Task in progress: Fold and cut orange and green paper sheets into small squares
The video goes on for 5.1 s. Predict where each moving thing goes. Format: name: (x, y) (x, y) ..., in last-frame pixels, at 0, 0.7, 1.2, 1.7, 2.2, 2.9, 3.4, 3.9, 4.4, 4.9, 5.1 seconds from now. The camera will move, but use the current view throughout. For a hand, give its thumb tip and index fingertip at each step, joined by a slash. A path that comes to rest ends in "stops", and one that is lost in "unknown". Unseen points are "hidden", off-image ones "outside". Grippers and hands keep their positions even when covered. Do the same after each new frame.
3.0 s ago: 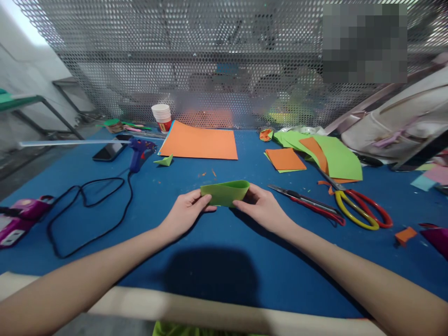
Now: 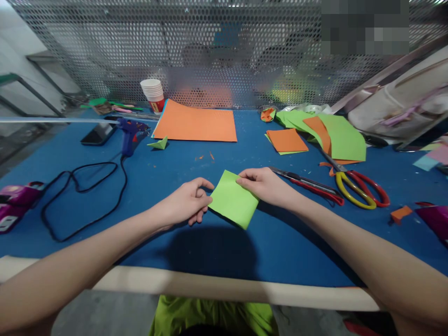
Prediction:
folded green paper: (234, 199) (230, 204) (230, 204) (234, 208) (236, 208) (237, 202) (236, 207) (237, 207) (229, 205) (232, 206) (233, 206)
left hand: (212, 199)/(214, 191) (211, 202)/(216, 195) (208, 204)/(213, 198) (221, 199)/(233, 201) (226, 194)/(233, 199) (233, 199)/(234, 199) (224, 195)/(235, 196) (227, 192)/(235, 195) (215, 175)/(217, 172) (224, 202)/(232, 204) (224, 201)/(232, 204)
right hand: (237, 180)/(237, 188) (236, 185)/(234, 189) (235, 186)/(236, 188) (235, 186)/(235, 187) (240, 184)/(237, 183) (242, 237)/(226, 227) (255, 251)/(239, 237) (265, 251)/(243, 224) (253, 225)/(245, 200) (255, 234)/(246, 201) (253, 236)/(247, 202)

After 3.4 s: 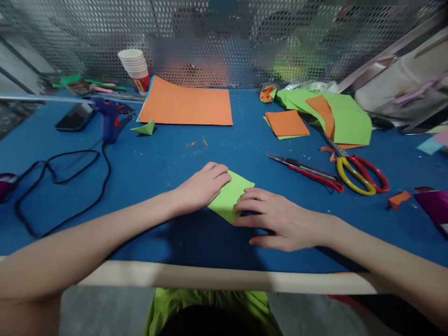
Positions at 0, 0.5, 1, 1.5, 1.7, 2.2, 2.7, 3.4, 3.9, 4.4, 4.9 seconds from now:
folded green paper: (230, 196) (231, 196) (222, 194) (226, 196) (226, 196) (224, 193) (226, 203) (237, 189) (234, 165) (238, 177) (247, 188)
left hand: (217, 183)/(229, 185) (219, 181)/(228, 183) (206, 163)/(209, 159) (216, 191)/(226, 193) (216, 191)/(225, 193) (206, 164)/(215, 159) (215, 187)/(218, 165) (226, 178)/(217, 185) (224, 176)/(231, 174) (234, 184)/(240, 181) (248, 192)/(252, 190)
right hand: (248, 241)/(231, 227) (258, 240)/(236, 214) (247, 214)/(239, 188) (248, 223)/(240, 190) (246, 225)/(241, 190) (241, 199)/(243, 172) (245, 202)/(233, 171) (256, 176)/(253, 158) (248, 172)/(244, 175) (247, 171)/(245, 177) (269, 154)/(275, 179)

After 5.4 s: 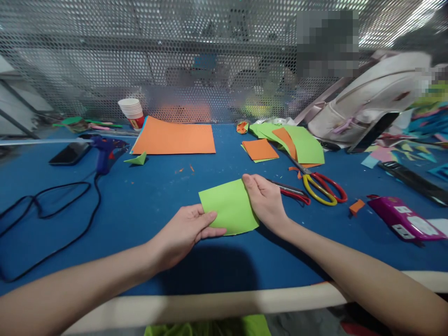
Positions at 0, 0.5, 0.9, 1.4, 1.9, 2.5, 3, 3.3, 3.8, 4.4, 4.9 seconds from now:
folded green paper: (228, 207) (218, 196) (227, 211) (221, 202) (214, 202) (209, 210) (202, 204) (201, 205) (210, 211) (205, 214) (204, 220)
red and black utility knife: (289, 191) (289, 191) (289, 191) (289, 191) (289, 191) (272, 184) (264, 189) (262, 193) (259, 192) (247, 190) (233, 221)
left hand: (225, 213)/(232, 209) (211, 202)/(219, 199) (216, 204)/(225, 203) (204, 196)/(214, 195) (201, 192)/(207, 193) (205, 197)/(208, 189) (228, 225)/(234, 207) (232, 239)/(239, 213) (212, 200)/(213, 183) (196, 192)/(206, 180) (200, 187)/(208, 184)
right hand: (244, 175)/(254, 194) (239, 182)/(248, 201) (238, 179)/(249, 197) (234, 184)/(245, 201) (238, 180)/(239, 196) (277, 191)/(272, 184) (272, 195)/(264, 188) (271, 198)/(263, 192) (269, 197)/(259, 190) (243, 203)/(240, 200) (239, 222)/(228, 224)

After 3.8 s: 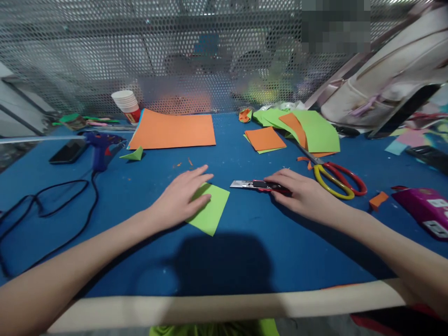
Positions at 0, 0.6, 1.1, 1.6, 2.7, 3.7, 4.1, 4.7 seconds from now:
folded green paper: (209, 208) (204, 211) (202, 218) (206, 216) (210, 203) (211, 239) (197, 257) (192, 271)
red and black utility knife: (262, 186) (246, 184) (229, 220) (238, 178) (257, 178) (261, 196) (227, 216) (222, 211)
left hand: (210, 196)/(211, 177) (193, 188)/(204, 175) (196, 182)/(205, 179) (204, 193)/(214, 171) (199, 196)/(197, 193) (171, 267)/(201, 267) (157, 313)/(177, 304) outside
right hand: (274, 191)/(263, 184) (243, 199)/(241, 195) (239, 220)/(226, 222) (228, 198)/(234, 192) (265, 191)/(253, 182) (265, 209)/(254, 197) (237, 220)/(230, 204) (232, 216)/(227, 202)

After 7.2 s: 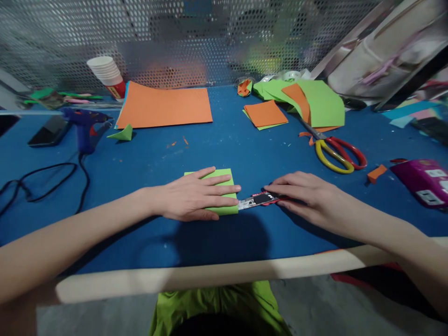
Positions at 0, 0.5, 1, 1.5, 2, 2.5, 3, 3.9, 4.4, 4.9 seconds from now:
red and black utility knife: (260, 200) (262, 204) (262, 209) (263, 211) (261, 213) (259, 213) (257, 214) (257, 225) (257, 228) (263, 230)
left hand: (217, 218)/(237, 205) (215, 219)/(234, 203) (214, 224)/(234, 201) stops
right hand: (281, 199)/(262, 192) (285, 210)/(266, 198) (285, 217)/(266, 203) (285, 220)/(266, 205) (283, 222)/(264, 209) (284, 226)/(264, 210) (282, 227)/(261, 212) (281, 237)/(262, 220) (276, 242)/(260, 221) (287, 244)/(271, 223)

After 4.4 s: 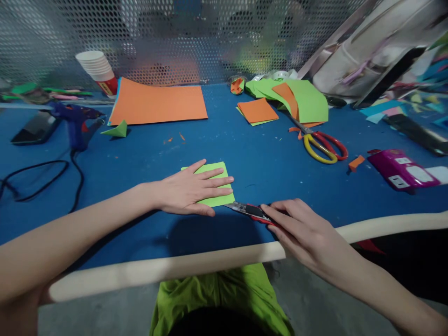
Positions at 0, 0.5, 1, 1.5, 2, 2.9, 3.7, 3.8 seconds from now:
folded green paper: (210, 186) (210, 185) (208, 190) (209, 189) (207, 187) (198, 170) (193, 149) (193, 152)
red and black utility knife: (255, 212) (260, 213) (260, 215) (249, 214) (249, 213) (272, 185) (292, 176) (292, 176)
left hand: (215, 216)/(233, 193) (216, 215)/(233, 190) (211, 192)/(217, 196) (211, 194)/(226, 190) (206, 178)/(214, 167) (192, 161)/(182, 158) (187, 160)/(186, 146) (186, 161)/(187, 151)
right hand: (272, 225)/(257, 207) (282, 226)/(267, 208) (280, 228)/(266, 213) (273, 231)/(259, 214) (273, 228)/(259, 211) (288, 192)/(276, 179) (207, 151)/(195, 143) (207, 151)/(197, 145)

